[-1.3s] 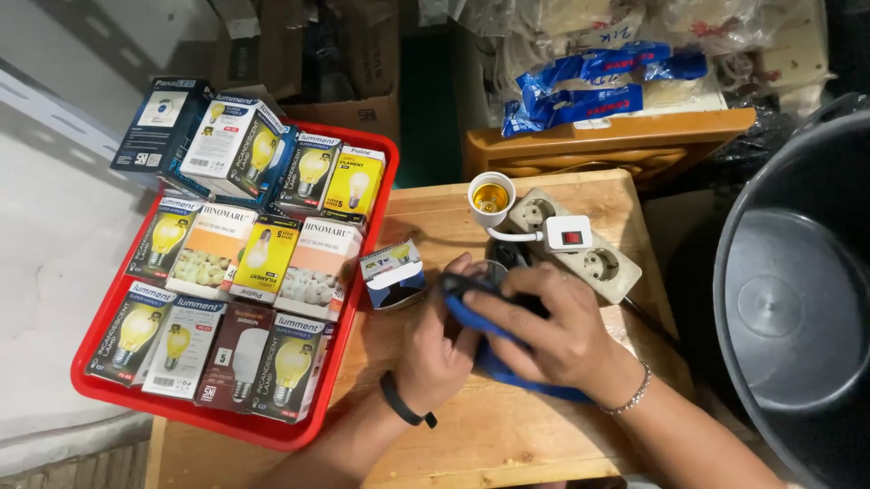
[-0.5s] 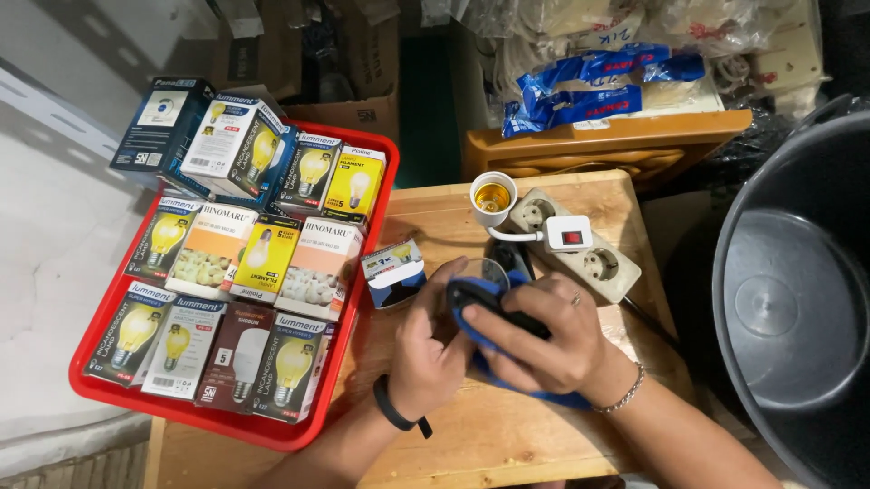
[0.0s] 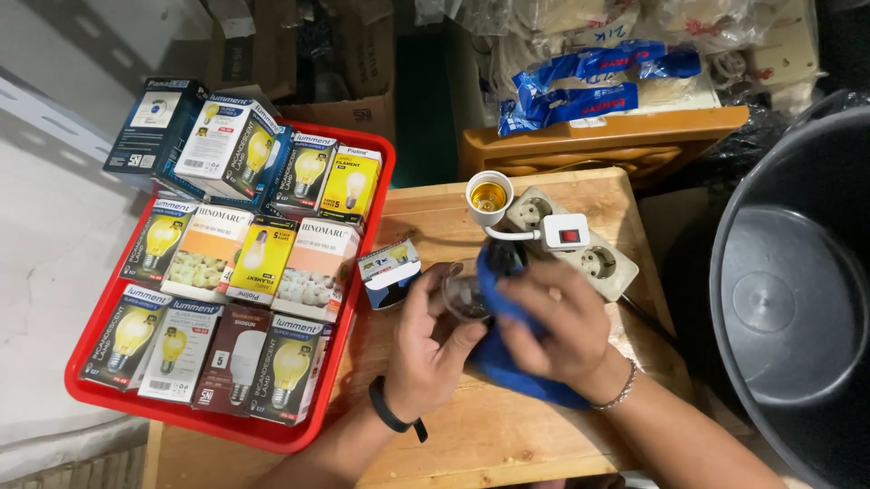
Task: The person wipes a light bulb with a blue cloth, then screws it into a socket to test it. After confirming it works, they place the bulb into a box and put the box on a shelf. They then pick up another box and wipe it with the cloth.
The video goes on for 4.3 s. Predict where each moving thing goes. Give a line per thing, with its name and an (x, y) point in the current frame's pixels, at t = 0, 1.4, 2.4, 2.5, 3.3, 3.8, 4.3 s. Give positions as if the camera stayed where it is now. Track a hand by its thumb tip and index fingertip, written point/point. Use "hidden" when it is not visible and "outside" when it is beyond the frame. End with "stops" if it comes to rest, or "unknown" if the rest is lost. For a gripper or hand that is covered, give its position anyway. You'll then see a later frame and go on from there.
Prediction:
clear glass light bulb: (466, 295) (480, 313) (484, 279) (471, 289) (478, 272) (468, 278) (451, 301)
blue cloth: (511, 340) (525, 332) (508, 322) (514, 320) (521, 324) (517, 328) (509, 332)
left hand: (479, 329)/(460, 267) (487, 325)/(481, 288) (468, 315)/(477, 283) (467, 308)/(468, 261) (475, 314)/(460, 260) (476, 319)/(464, 260) (480, 331)/(465, 272)
right hand: (511, 314)/(507, 284) (527, 313)/(503, 285) (484, 307)/(487, 289) (498, 293)/(505, 266) (529, 285)/(533, 262) (503, 321)/(515, 299) (490, 307)/(496, 294)

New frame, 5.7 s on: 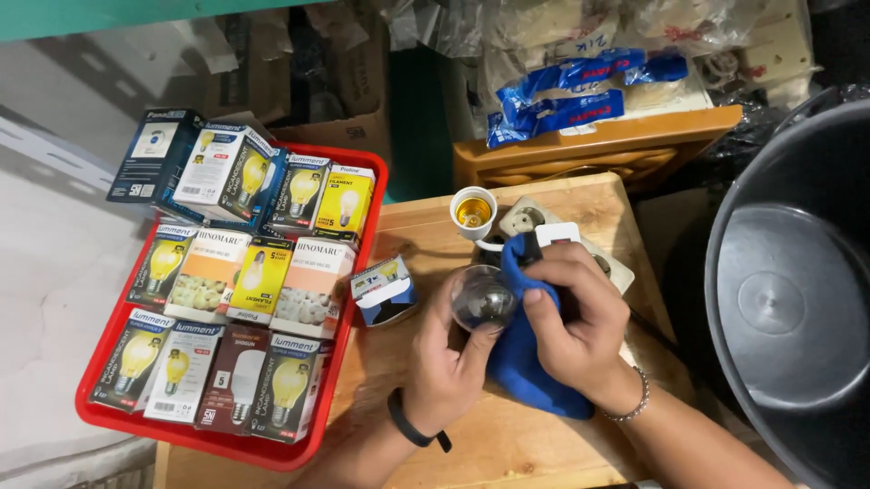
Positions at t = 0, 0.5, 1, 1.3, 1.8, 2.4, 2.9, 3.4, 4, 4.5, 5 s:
clear glass light bulb: (481, 299) (458, 309) (452, 309) (463, 304) (490, 314) (497, 312) (484, 314) (478, 301) (478, 297) (478, 307) (478, 316)
blue cloth: (523, 342) (512, 348) (513, 349) (516, 357) (527, 346) (533, 341) (517, 317) (499, 321) (486, 318) (511, 320) (510, 320)
left hand: (492, 322)/(471, 271) (478, 322)/(451, 279) (478, 322)/(448, 278) (480, 331)/(455, 281) (493, 340)/(478, 278) (493, 338)/(479, 277) (492, 337)/(468, 293) (489, 330)/(461, 300) (479, 328)/(451, 300) (490, 330)/(445, 323) (498, 342)/(468, 288)
right hand: (532, 291)/(527, 277) (502, 289)/(495, 282) (503, 283)/(493, 280) (489, 291)/(485, 293) (526, 282)/(505, 268) (529, 272)/(505, 271) (521, 297)/(504, 273) (497, 322)/(493, 301) (467, 327)/(478, 310) (517, 292)/(533, 281) (511, 314)/(527, 298)

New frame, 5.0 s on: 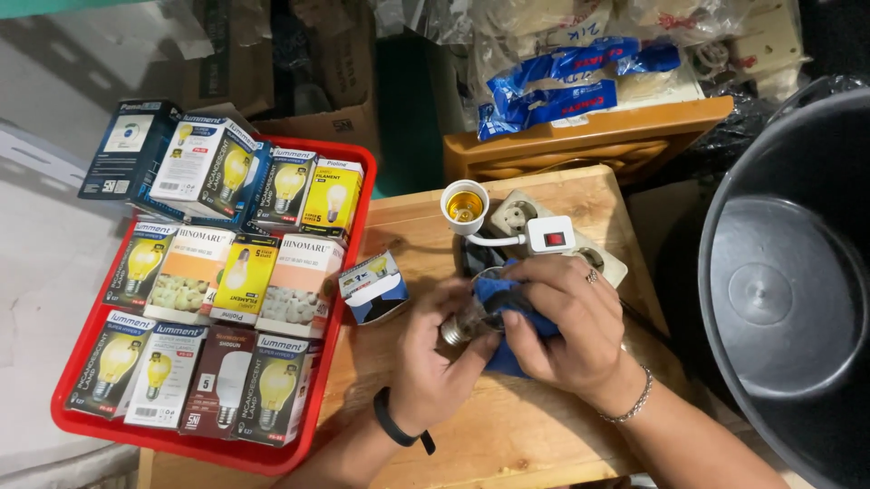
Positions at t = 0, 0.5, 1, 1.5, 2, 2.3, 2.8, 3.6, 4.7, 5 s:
clear glass light bulb: (474, 312) (476, 288) (475, 284) (469, 292) (466, 289) (478, 287) (482, 315) (463, 300) (470, 288) (479, 306)
blue cloth: (508, 318) (483, 318) (478, 311) (498, 325) (494, 324) (517, 325) (526, 339) (527, 356) (516, 344) (521, 336)
left hand: (495, 339)/(463, 284) (481, 321)/(467, 280) (469, 316)/(463, 301) (468, 322)/(454, 281) (469, 316)/(453, 285) (471, 317)/(453, 286) (479, 329)/(474, 286) (489, 332)/(444, 261) (483, 326)/(471, 276) (484, 335)/(485, 279)
right hand: (509, 312)/(525, 295) (480, 308)/(487, 285) (465, 311)/(470, 298) (500, 273)/(509, 264) (489, 286)/(499, 274) (527, 253)/(535, 242) (509, 267)/(501, 271) (494, 289)/(489, 289) (520, 283)/(525, 263) (515, 264)/(511, 250)

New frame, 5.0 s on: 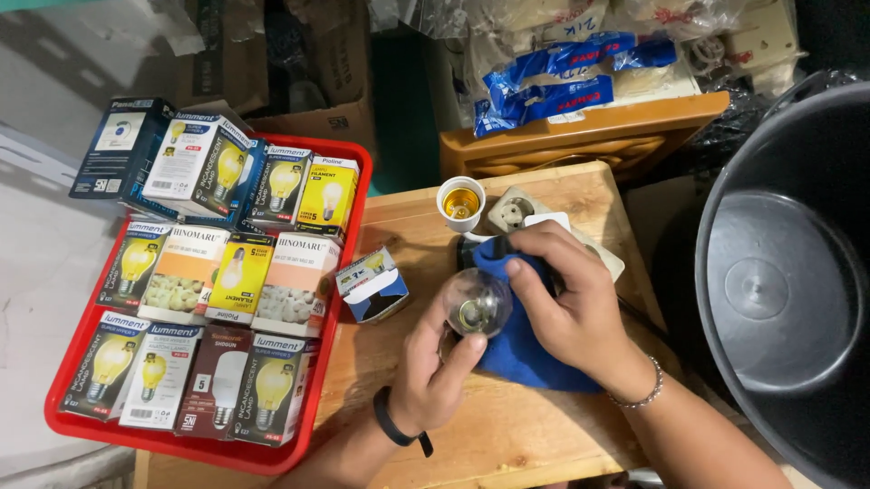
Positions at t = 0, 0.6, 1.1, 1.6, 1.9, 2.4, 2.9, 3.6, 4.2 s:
clear glass light bulb: (476, 304) (499, 300) (475, 308) (465, 303) (465, 308) (468, 310) (467, 306) (463, 310) (460, 321)
blue cloth: (518, 334) (553, 317) (517, 336) (510, 340) (519, 340) (518, 339) (504, 340) (521, 342) (517, 341)
left hand: (480, 333)/(482, 277) (489, 339)/(465, 294) (478, 335)/(478, 287) (491, 336)/(464, 278) (485, 335)/(458, 280) (477, 332)/(462, 278) (457, 322)/(469, 294) (448, 315)/(476, 295) (442, 320)/(460, 285)
right hand: (511, 262)/(507, 249) (583, 249)/(583, 243) (514, 300)/(506, 285) (493, 305)/(489, 288) (511, 275)/(503, 265) (514, 276)/(514, 265) (491, 307)/(478, 291) (516, 276)/(505, 269) (502, 292)/(498, 278)

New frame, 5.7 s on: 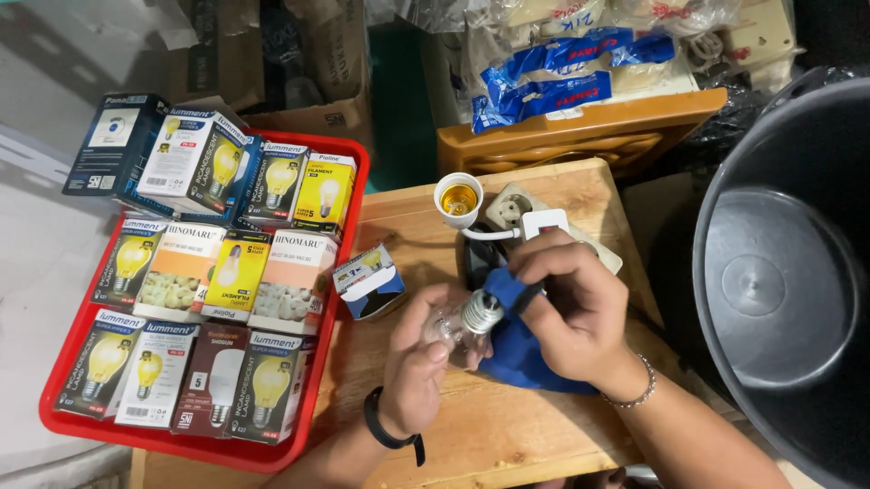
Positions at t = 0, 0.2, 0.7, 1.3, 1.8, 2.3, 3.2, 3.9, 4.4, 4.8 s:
clear glass light bulb: (459, 326) (459, 319) (450, 295) (448, 297) (450, 297) (507, 217) (450, 167) stops
blue cloth: (519, 342) (515, 342) (507, 351) (504, 354) (520, 342) stops
small open blue and white bulb box: (368, 281) (368, 281) (368, 281) (347, 280) (353, 303) stops
left hand: (444, 347)/(460, 298) (450, 340)/(468, 298) (470, 331)/(442, 280) (478, 322)/(433, 273) (426, 339)/(429, 259) (463, 270)/(417, 212) (469, 229)/(446, 184) (471, 225)/(459, 187) stops
right hand: (526, 286)/(528, 280) (514, 278)/(515, 265) (495, 311)/(507, 302) (467, 297)/(512, 295) (457, 311)/(447, 271) (496, 280)/(546, 168) (457, 199)/(448, 116) (466, 221)/(460, 127) (474, 196)/(475, 136) (477, 200)/(486, 138)

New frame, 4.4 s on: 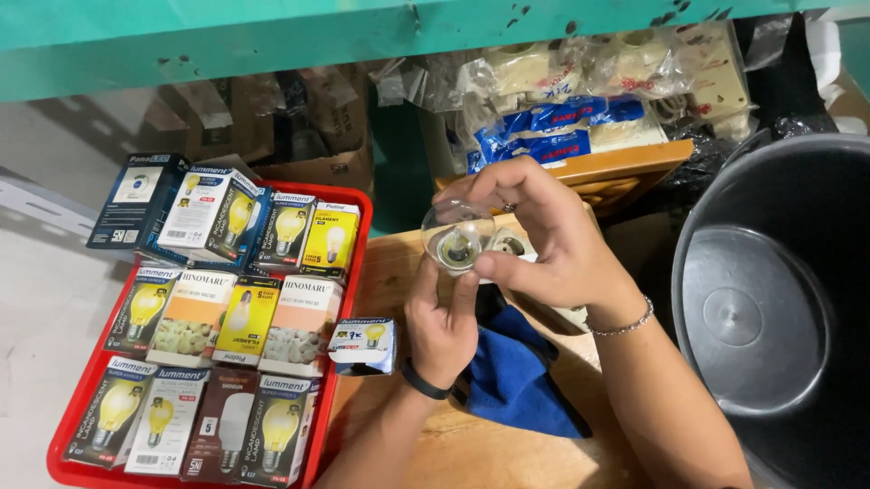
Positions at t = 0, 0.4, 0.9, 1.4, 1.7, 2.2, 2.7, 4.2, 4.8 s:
right hand: (473, 257)/(473, 204) (476, 260)/(482, 207) (465, 278)/(458, 195) (479, 261)/(450, 197) (478, 264)/(452, 192) (473, 269)/(447, 194) (467, 271)/(446, 195) (476, 277)/(445, 178) (472, 269)/(442, 199)

